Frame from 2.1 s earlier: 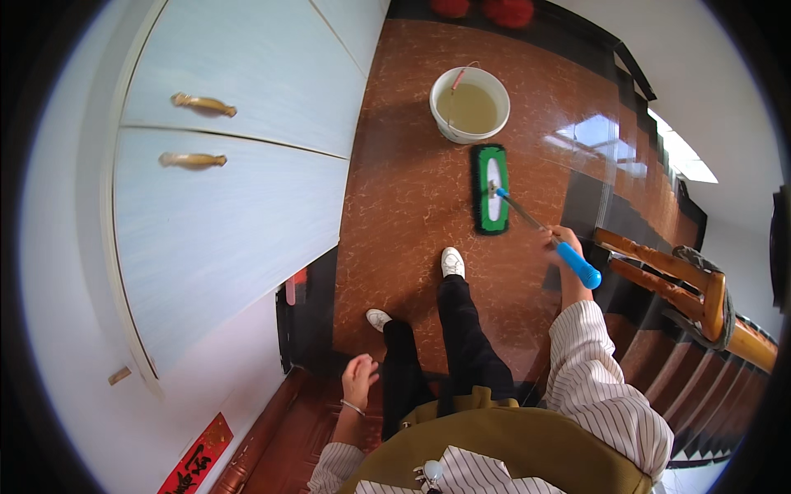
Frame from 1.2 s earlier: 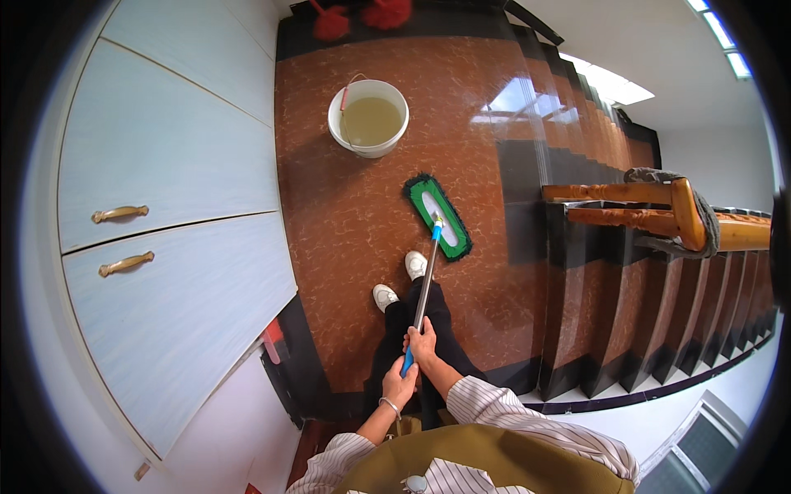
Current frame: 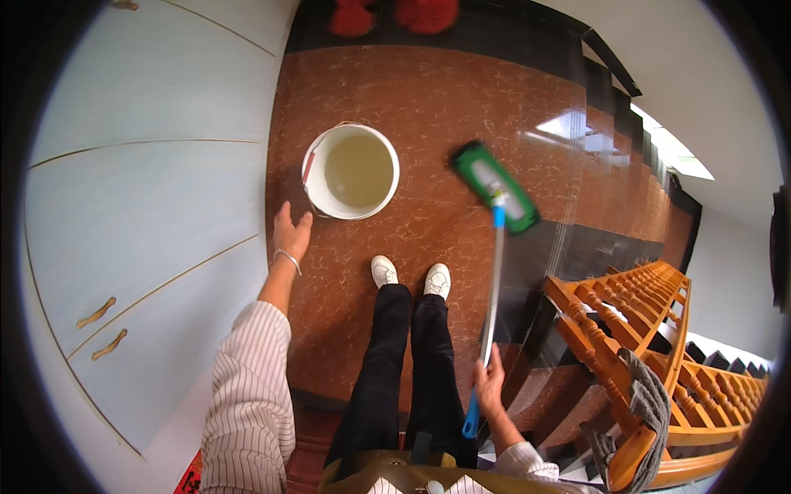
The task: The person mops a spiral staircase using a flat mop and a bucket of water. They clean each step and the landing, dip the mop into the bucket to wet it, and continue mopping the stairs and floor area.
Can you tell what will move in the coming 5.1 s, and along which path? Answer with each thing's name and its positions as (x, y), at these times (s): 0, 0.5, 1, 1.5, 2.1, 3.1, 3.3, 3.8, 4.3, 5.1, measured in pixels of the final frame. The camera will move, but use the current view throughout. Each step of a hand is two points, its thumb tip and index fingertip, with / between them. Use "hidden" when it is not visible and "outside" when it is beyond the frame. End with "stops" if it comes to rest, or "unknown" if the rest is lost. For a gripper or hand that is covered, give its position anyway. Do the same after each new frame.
green flat mop with blue grip: (499, 217) (480, 117) (383, 141) (305, 240) (268, 146) (329, 42) (349, 61) (344, 64) (308, 28) outside
white plastic bucket: (351, 172) (359, 168) (331, 239) (323, 330) (324, 333) hidden hidden (346, 307) stops
pair of red long-handled dusters: (393, 15) (393, 15) (393, 15) (393, 15) (393, 15) (393, 15) (393, 15) outside outside outside
left hand: (308, 215)/(286, 203) (341, 163)/(335, 161) (318, 267)/(316, 278) (322, 353)/(321, 358) (319, 371)/(316, 366) (228, 120)/(229, 120) outside unknown
right hand: (479, 363)/(495, 344) (487, 252)/(498, 232) (463, 309)/(474, 273) (392, 351)/(392, 325) (294, 254)/(302, 235) (332, 146)/(342, 131) (349, 177)/(360, 162) (323, 186)/(345, 165) (270, 127)/(291, 112) (369, 72)/(393, 67)

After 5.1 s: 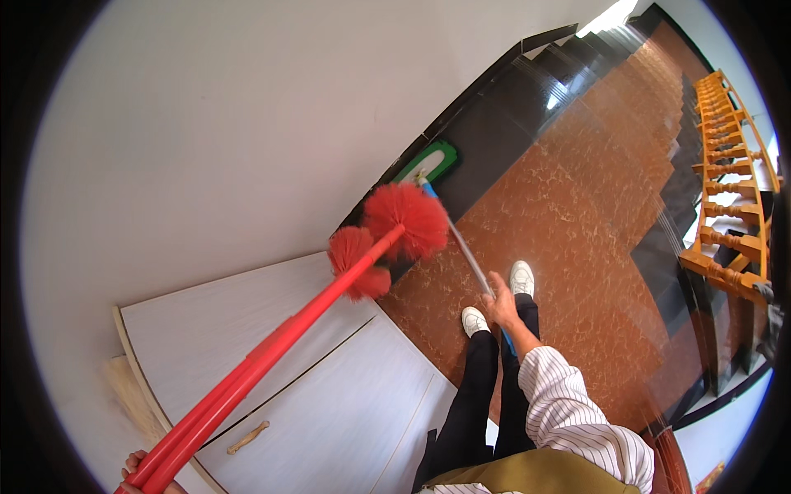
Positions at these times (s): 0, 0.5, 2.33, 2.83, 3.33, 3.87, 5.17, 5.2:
green flat mop with blue grip: (429, 190) (514, 96) (547, 63) (542, 108) (488, 176) (510, 69) (492, 93) (501, 85)
pair of red long-handled dusters: (309, 315) (305, 303) (286, 276) stops
left hand: (121, 485)/(126, 475) (113, 369)/(122, 361) (234, 359)/(245, 366) (464, 349)/(470, 351) (481, 343)/(480, 353) (472, 182)/(474, 197) (487, 238)/(479, 233) (496, 224)/(487, 221)
right hand: (487, 296)/(494, 274) (530, 207)/(538, 190) (548, 135)/(553, 130) (547, 237)/(560, 212) (474, 286)/(474, 283) (476, 152)/(480, 152) (466, 186)/(479, 179) (476, 175)/(489, 168)

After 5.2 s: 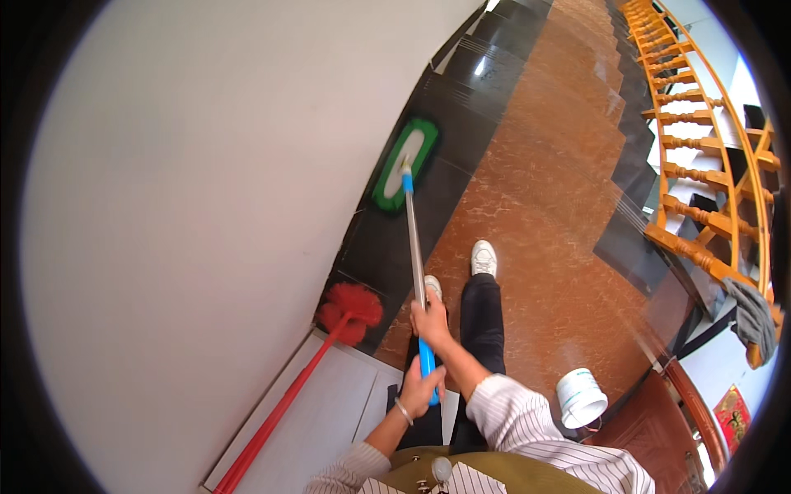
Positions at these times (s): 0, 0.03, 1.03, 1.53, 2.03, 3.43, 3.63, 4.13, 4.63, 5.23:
green flat mop with blue grip: (408, 183) (416, 169) (536, 232) (613, 144) (536, 42) (659, 155) (655, 158) (672, 167) (639, 127) (501, 23)
left hand: (444, 364)/(436, 357) (448, 352)/(441, 345) (459, 403)/(452, 390) (573, 293)/(566, 282) (533, 166)/(526, 160) (667, 262)/(657, 255) (662, 268)/(653, 263) (657, 236)/(650, 233) (617, 180)/(606, 182) (460, 78)/(440, 58)
right hand: (413, 301)/(423, 282) (418, 288)/(428, 268) (470, 338)/(486, 327) (561, 221)/(571, 216) (495, 118)/(506, 113) (647, 219)/(651, 216) (636, 227)/(643, 223) (640, 210)/(648, 213) (594, 162)/(610, 171) (442, 55)/(439, 61)

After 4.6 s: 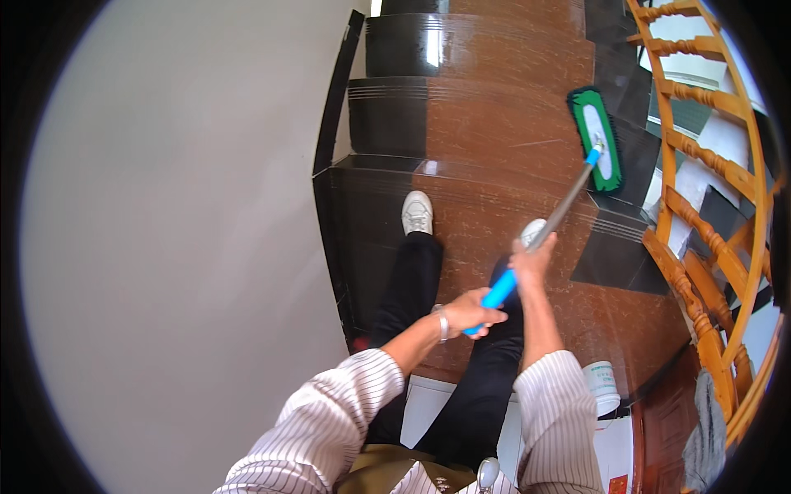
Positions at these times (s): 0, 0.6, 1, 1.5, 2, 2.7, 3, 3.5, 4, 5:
green flat mop with blue grip: (593, 158) (333, 117) (376, 121) (550, 233) (571, 345) (616, 353) (512, 296) (556, 316) (644, 342) (634, 358)
left hand: (506, 317)/(501, 308) (293, 304)/(276, 283) (312, 317)/(306, 289) (289, 413)/(291, 373) (416, 433)/(415, 420) (487, 433)/(495, 418) (415, 442)/(416, 436) (482, 446)/(480, 449) (528, 448)/(525, 444) (520, 455)/(519, 452)
right hand: (518, 242)/(554, 233) (295, 224)/(295, 234) (317, 233)/(327, 230) (330, 359)/(341, 342) (456, 367)/(455, 361) (521, 350)/(525, 349) (406, 346)/(418, 336) (478, 377)/(483, 367) (562, 380)/(572, 361) (553, 399)/(568, 380)

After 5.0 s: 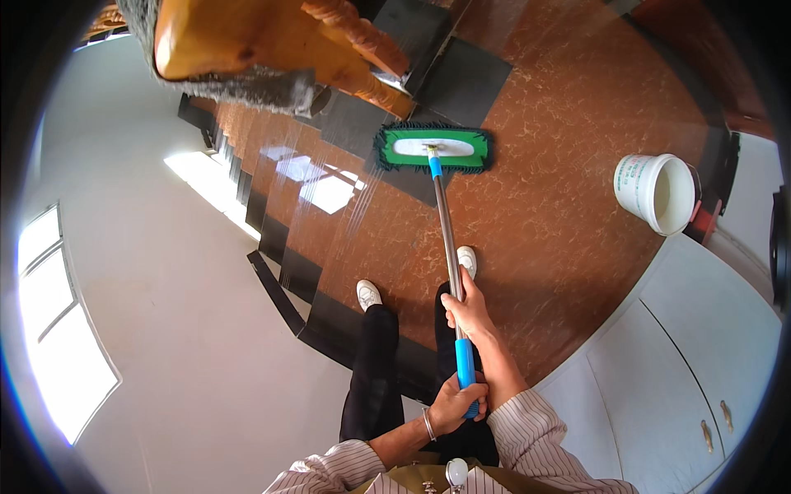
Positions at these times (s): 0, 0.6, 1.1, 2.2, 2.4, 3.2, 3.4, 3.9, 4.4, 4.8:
green flat mop with blue grip: (435, 167) (455, 84) (489, 23) (515, 48) (563, 20) (615, 136) (599, 165) (645, 272) (719, 247) (747, 198)
left hand: (486, 386)/(488, 382) (451, 288)/(453, 289) (411, 171)/(415, 183) (544, 210)/(523, 209) (603, 162)/(586, 163) (538, 282)/(527, 275) (529, 351)/(522, 328) (589, 402)/(584, 388) (690, 326)/(687, 327) (734, 240)/(733, 250)
right hand: (442, 298)/(458, 264) (435, 217)/(460, 187) (423, 121)/(453, 104) (513, 149)/(524, 137) (567, 107)/(571, 100) (532, 218)/(566, 212) (512, 259)/(539, 247) (572, 329)/(584, 324) (685, 286)/(677, 280) (721, 227)/(717, 222)

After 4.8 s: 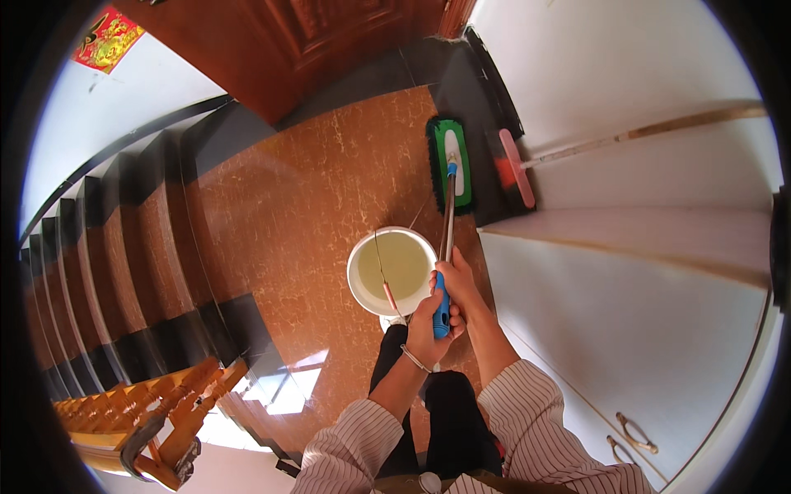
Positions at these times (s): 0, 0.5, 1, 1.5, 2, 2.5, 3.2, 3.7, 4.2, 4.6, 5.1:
green flat mop with blue grip: (452, 170) (457, 61) (451, 32) (462, 15) (465, 46) (388, 133) (304, 353) (396, 329) (398, 322) (399, 370) (390, 337)
left hand: (438, 290)/(449, 298) (444, 126)/(448, 125) (425, 85)/(432, 84) (464, 27)/(473, 31) (444, 128)/(454, 128) (341, 360)/(349, 341) outside outside outside outside outside
right hand: (439, 264)/(440, 254) (438, 125)/(442, 121) (421, 91)/(429, 91) (453, 41)/(450, 47) (444, 118)/(449, 114) (342, 297)/(340, 292) (287, 451)/(291, 456) (361, 398)/(363, 404) (363, 409)/(367, 411) (366, 432)/(369, 438) (368, 381)/(370, 387)

